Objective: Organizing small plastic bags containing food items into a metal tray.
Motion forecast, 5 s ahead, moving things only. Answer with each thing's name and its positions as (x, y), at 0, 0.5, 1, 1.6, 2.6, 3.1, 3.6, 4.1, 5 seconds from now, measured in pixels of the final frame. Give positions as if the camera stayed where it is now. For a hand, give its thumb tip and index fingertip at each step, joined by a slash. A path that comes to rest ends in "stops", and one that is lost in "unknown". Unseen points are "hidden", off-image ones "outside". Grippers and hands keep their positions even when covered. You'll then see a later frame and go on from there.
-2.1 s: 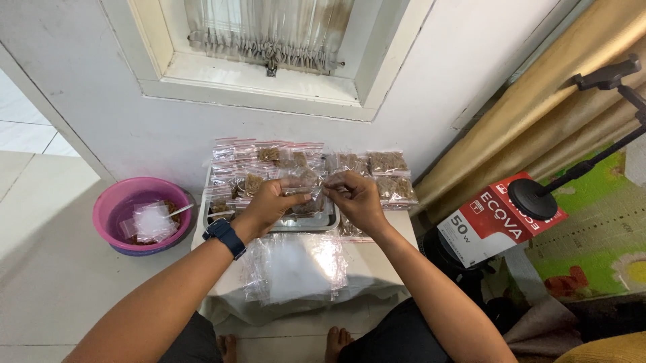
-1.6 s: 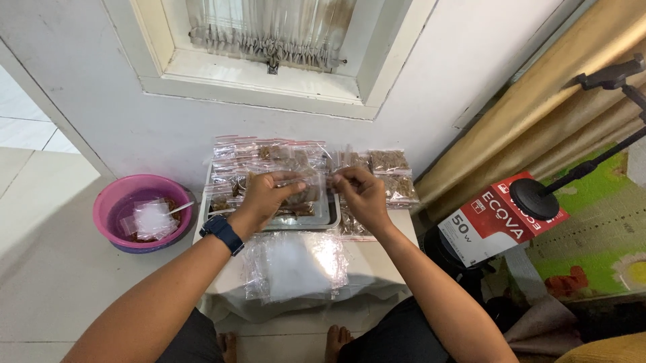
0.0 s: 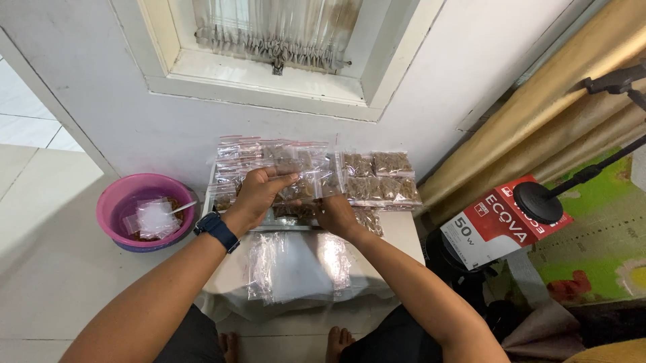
larger clear zip bag: (302, 184) (306, 184) (303, 185) (301, 186) (299, 188) (301, 190) (301, 194) (301, 197) (305, 198)
small packet of brown food: (315, 207) (334, 186) (354, 173) (356, 170) (359, 174) (354, 179) (343, 179) (333, 179) (324, 185)
left hand: (299, 177)/(298, 170) (298, 178)/(299, 171) (301, 179)/(302, 172) (302, 180)/(302, 173) (298, 177)/(301, 176) (301, 181)/(305, 178) (298, 180)/(303, 181) (298, 177)/(304, 187) (306, 175)/(313, 191)
right hand: (315, 205)/(316, 200) (329, 182)/(336, 175) (349, 175)/(356, 156) (360, 171)/(365, 161) (351, 176)/(359, 158) (349, 179)/(355, 169) (351, 173)/(351, 165) (351, 184)/(344, 159) (340, 188)/(353, 144)

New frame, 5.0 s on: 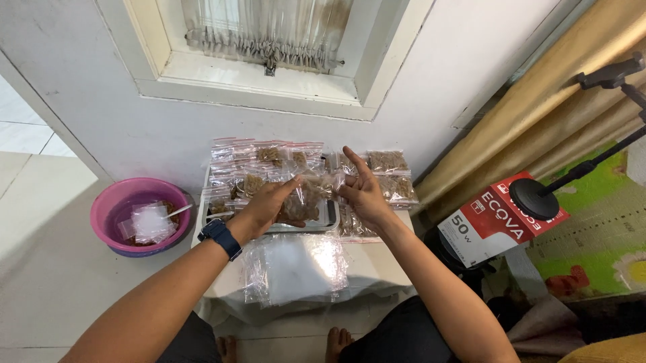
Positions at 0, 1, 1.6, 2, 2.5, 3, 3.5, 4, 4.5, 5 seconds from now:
small packet of brown food: (319, 186) (310, 187) (306, 186) hidden hidden hidden hidden hidden hidden hidden
left hand: (300, 177)/(308, 193) (299, 174)/(310, 199) (305, 193)/(298, 207) (310, 182)/(303, 201) (292, 185)/(291, 201) (299, 185)/(296, 198) (298, 176)/(297, 195) (299, 169)/(301, 190) (302, 197)/(296, 196) (292, 181)/(289, 177)
right hand: (335, 188)/(347, 145) (323, 195)/(333, 155) (320, 195)/(330, 152) (332, 190)/(341, 157) (324, 192)/(335, 163) (325, 191)/(337, 161) (324, 196)/(333, 162) (324, 198)/(332, 162) (331, 189)/(337, 162) (349, 180)/(351, 172)

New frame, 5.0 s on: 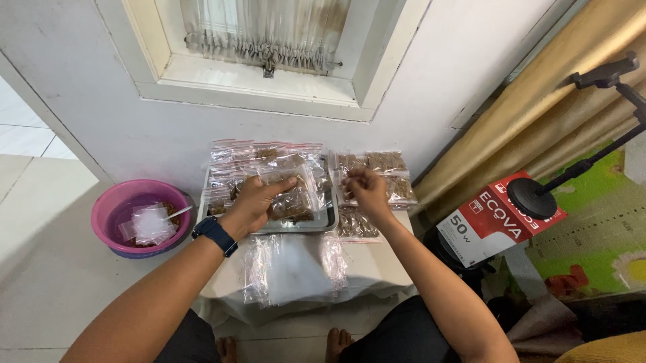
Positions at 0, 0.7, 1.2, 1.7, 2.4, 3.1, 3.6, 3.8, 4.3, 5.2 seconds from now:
small packet of brown food: hidden (305, 215) (312, 211) (315, 207) (330, 190) (351, 174) (350, 179) (345, 180) (339, 181) (320, 184)
left hand: (290, 182)/(287, 179) (284, 176)/(281, 178) (284, 174)/(282, 180) (285, 174)/(281, 182) (277, 168)/(283, 176) (278, 168)/(285, 180) (281, 169)/(286, 181) (285, 167)/(289, 181) (288, 169)/(291, 184) (298, 164)/(292, 185)
right hand: (347, 181)/(349, 173) (313, 218)/(313, 209) (307, 218)/(312, 208) (306, 214)/(314, 209) (338, 185)/(336, 187) (351, 167)/(356, 165) (342, 180)/(349, 169) (337, 181)/(348, 173) (340, 177)/(344, 168) (340, 186)/(339, 166)

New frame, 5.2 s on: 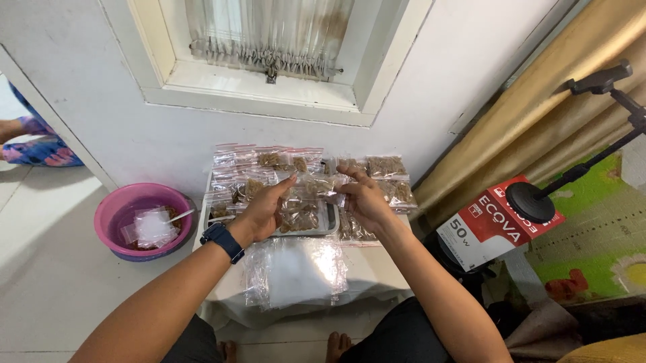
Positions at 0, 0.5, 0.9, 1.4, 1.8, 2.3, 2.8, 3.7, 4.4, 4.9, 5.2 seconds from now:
small packet of brown food: (322, 188) (312, 191) (311, 192) (309, 193) (307, 193) hidden hidden hidden hidden hidden hidden
left hand: (300, 168)/(294, 189) (297, 173)/(309, 185) (296, 175)/(312, 189) (306, 193)/(310, 200) (309, 196)/(311, 204) (303, 191)/(302, 196) (290, 169)/(300, 181) (302, 190)/(304, 191) (304, 188)/(303, 194) (308, 198)/(306, 196) (308, 200)/(307, 198)
right hand: (342, 189)/(341, 170) (332, 192)/(335, 168) (328, 195)/(333, 168) (325, 194)/(331, 168) (325, 195)/(328, 168) (335, 186)/(346, 177) (330, 195)/(338, 185) (326, 200)/(323, 188) (330, 194)/(332, 190) (328, 197)/(332, 191) (326, 197)/(330, 187)

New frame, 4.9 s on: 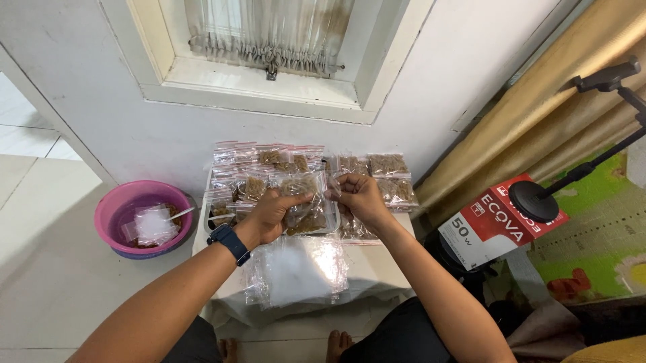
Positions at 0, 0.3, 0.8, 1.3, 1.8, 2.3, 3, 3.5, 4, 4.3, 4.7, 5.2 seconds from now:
larger clear zip bag: (305, 205) (305, 206) (305, 206) (306, 207) (306, 207) (306, 206) (305, 205) (305, 203) (300, 191) (304, 191) (308, 189) (312, 195)
left hand: (309, 196)/(307, 195) (309, 198)/(308, 196) (309, 197)/(305, 202) (312, 198)/(307, 204) (311, 200)/(309, 199) (307, 195)/(305, 200) (302, 192)/(300, 199) (305, 182)/(305, 189) (290, 169)/(292, 180) (293, 168)/(295, 182) (297, 168)/(296, 183) (300, 174)/(303, 174)
right hand: (329, 195)/(333, 189) (327, 196)/(332, 186) (327, 192)/(331, 187) (329, 194)/(331, 188) (328, 196)/(331, 188) (329, 194)/(332, 185) (333, 192)/(334, 185) (340, 184)/(338, 178) (350, 168)/(336, 170) (315, 181)/(310, 185) (313, 183)/(317, 184) (322, 179)/(325, 177)

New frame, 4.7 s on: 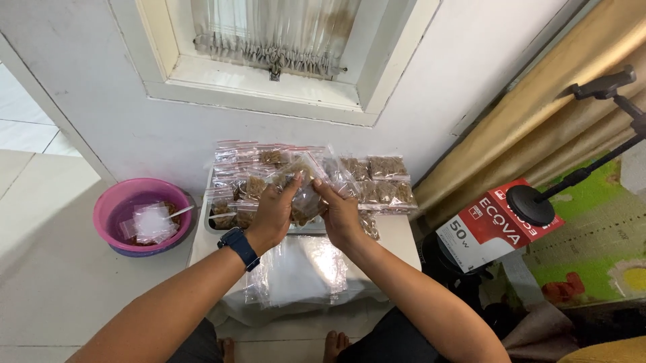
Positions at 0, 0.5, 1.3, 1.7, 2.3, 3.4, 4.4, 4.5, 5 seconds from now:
larger clear zip bag: (309, 189) (313, 194) (322, 201) (324, 203) (322, 201) (319, 204) stops
left hand: (299, 167)/(297, 182) (302, 173)/(305, 173) (315, 209)/(312, 197) (317, 211)/(316, 199) (318, 209)/(316, 197) (313, 194)/(311, 186) (299, 183)/(299, 176) (298, 182)/(300, 176) (285, 182)/(293, 176)
right hand: (314, 183)/(318, 183) (323, 179)/(326, 177) (325, 193)/(331, 189) (327, 196)/(331, 188) (323, 196)/(328, 182) (329, 191)/(327, 181) (343, 184)/(336, 174) (343, 184)/(337, 175) (350, 183)/(342, 180)

